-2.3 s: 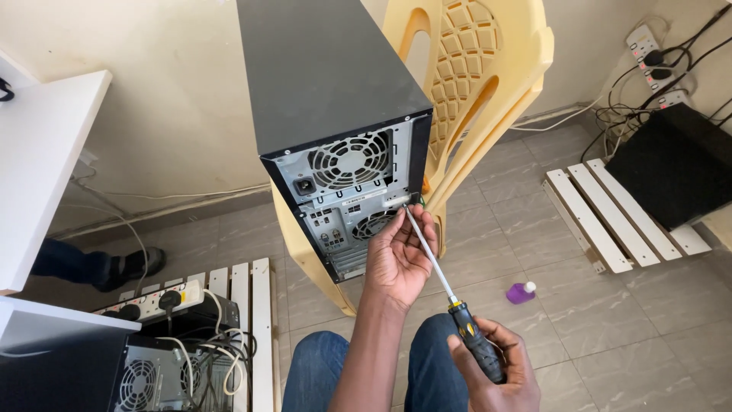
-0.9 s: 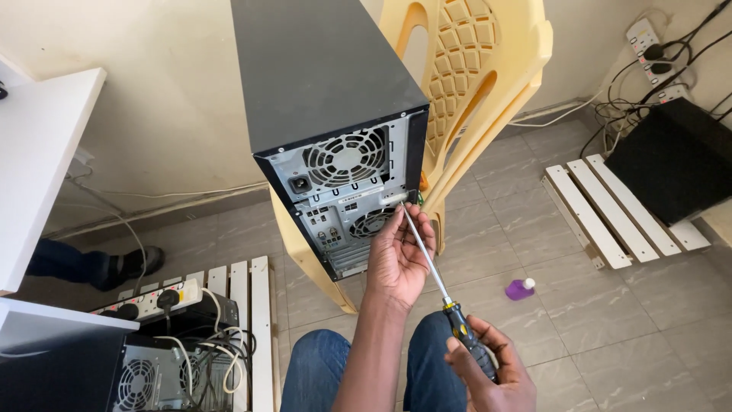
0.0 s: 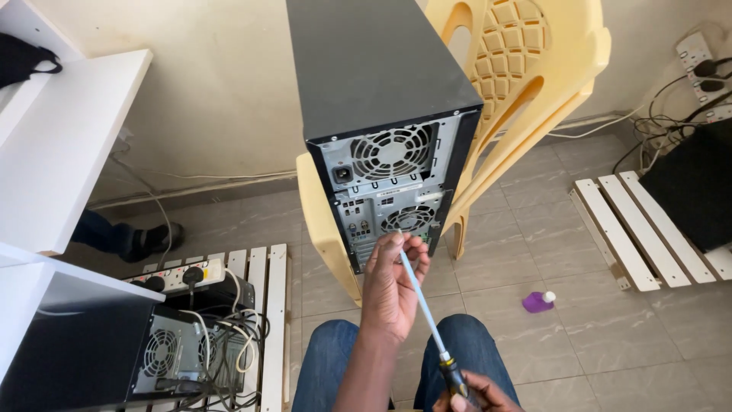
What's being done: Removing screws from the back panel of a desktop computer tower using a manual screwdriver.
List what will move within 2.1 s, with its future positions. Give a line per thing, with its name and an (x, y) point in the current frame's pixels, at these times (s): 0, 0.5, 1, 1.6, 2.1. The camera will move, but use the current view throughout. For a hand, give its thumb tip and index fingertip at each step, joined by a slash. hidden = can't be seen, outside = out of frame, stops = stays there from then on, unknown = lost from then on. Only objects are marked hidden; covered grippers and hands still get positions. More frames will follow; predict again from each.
screwdriver with black and yellow handle: (439, 346) (426, 313) (415, 308) (410, 300) (396, 303)
left hand: (402, 236)/(403, 237) (349, 253)/(333, 258) (353, 249)/(360, 242) (300, 138)/(270, 160) (312, 90)/(305, 130)
right hand: (454, 401)/(450, 373) (442, 362)/(438, 334) (432, 349)/(427, 322) (425, 349)/(427, 319) (396, 332)/(385, 321)

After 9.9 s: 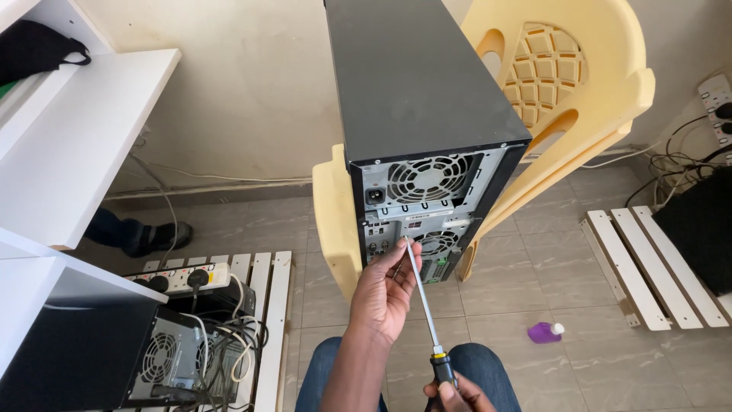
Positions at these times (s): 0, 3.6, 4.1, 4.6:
screwdriver with black and yellow handle: (436, 341) hidden hidden (418, 373)
left hand: (404, 243)/(405, 240) (341, 269)/(350, 258) (354, 257)/(346, 250) (388, 203)/(333, 137)

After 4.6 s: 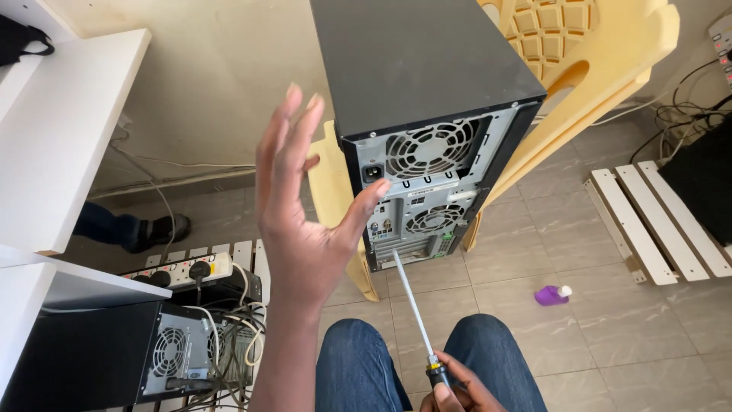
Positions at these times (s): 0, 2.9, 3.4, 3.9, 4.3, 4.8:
screwdriver with black and yellow handle: (429, 349) hidden hidden (486, 351) (488, 355) (492, 354)
left hand: (386, 180)/(317, 108) (460, 211)/(441, 168) (450, 194)/(423, 161) (433, 184)/(441, 156) (423, 173)/(442, 160) (421, 172)/(440, 162)

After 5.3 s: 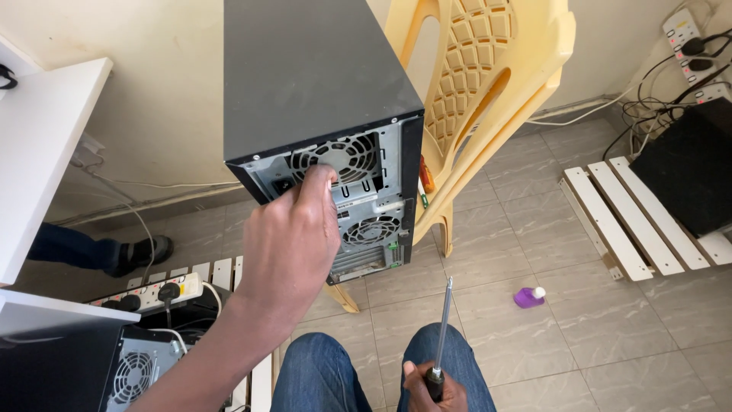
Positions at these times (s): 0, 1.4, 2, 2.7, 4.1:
screwdriver with black and yellow handle: (438, 359) (425, 236) (410, 245) (453, 264) (369, 358)
left hand: (320, 187)/(332, 177) (342, 307)/(342, 297) (352, 277)/(285, 266) (405, 243)/(293, 248) (334, 289)/(329, 275)
right hand: (405, 365)/(411, 392) (388, 247)/(396, 245) (390, 251)/(390, 255) (418, 273)/(419, 268) (360, 371)/(349, 373)

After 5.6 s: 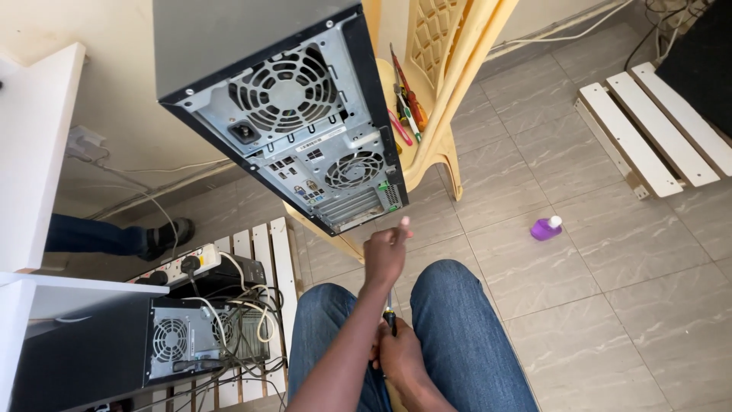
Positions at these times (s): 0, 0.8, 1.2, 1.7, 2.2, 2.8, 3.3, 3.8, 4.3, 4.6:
screwdriver with black and yellow handle: (389, 307) (381, 317) (379, 316) (380, 315) (380, 316) (372, 270) (374, 284) (375, 298) (376, 313) (371, 311)
left hand: (406, 222)/(413, 232) (387, 219)/(367, 203) (365, 221)/(347, 204) (360, 245)/(305, 211) (382, 249)/(324, 214) (331, 271)/(381, 259) (394, 195)/(375, 171) (428, 231)/(330, 120) (346, 189)/(330, 216) (366, 181)/(366, 185)
right hand: (384, 321)/(377, 335) (376, 327)/(370, 342) (374, 325)/(368, 340) (374, 326)/(369, 338) (375, 325)/(372, 343) (374, 328)/(374, 337) (379, 332)/(373, 341) (382, 331)/(376, 339) (371, 324)/(367, 338) (367, 322)/(361, 335)

